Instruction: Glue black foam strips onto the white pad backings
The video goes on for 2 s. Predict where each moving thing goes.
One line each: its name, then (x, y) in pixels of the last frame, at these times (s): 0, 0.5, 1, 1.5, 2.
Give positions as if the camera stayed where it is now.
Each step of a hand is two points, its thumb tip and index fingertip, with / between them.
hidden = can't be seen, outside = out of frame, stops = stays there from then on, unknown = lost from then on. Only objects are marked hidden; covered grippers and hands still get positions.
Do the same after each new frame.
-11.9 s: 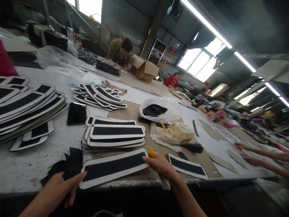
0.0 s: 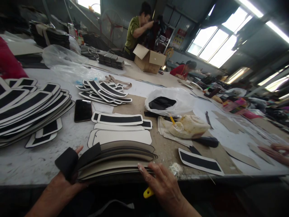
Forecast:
right hand: (153, 173)/(140, 166) (150, 167)/(141, 157) (149, 167)/(142, 162) (149, 167)/(142, 166) (149, 167)/(142, 162)

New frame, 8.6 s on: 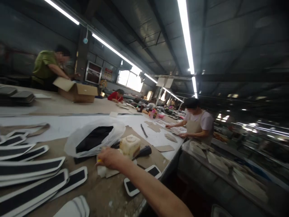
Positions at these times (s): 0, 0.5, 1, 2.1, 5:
yellow-handled glue brush: (105, 162) (66, 202) hidden outside hidden
stack of blank white pad backings: (72, 209) (72, 209) outside outside outside

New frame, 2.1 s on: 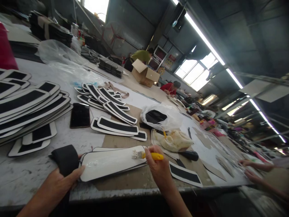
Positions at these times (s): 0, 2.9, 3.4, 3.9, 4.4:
yellow-handled glue brush: (148, 156) (115, 201) (135, 188) (158, 168) (121, 154)
bunch of black foam strips: (66, 161) (76, 207) (55, 206) (37, 205) (62, 162)
black foam strip: hidden hidden (115, 195) (141, 172) (112, 163)
left hand: (83, 162)/(80, 158) outside unknown
right hand: (148, 149)/(149, 157) (84, 210)/(99, 206) (124, 179)/(118, 190) (139, 159)/(142, 169) (108, 156)/(106, 155)

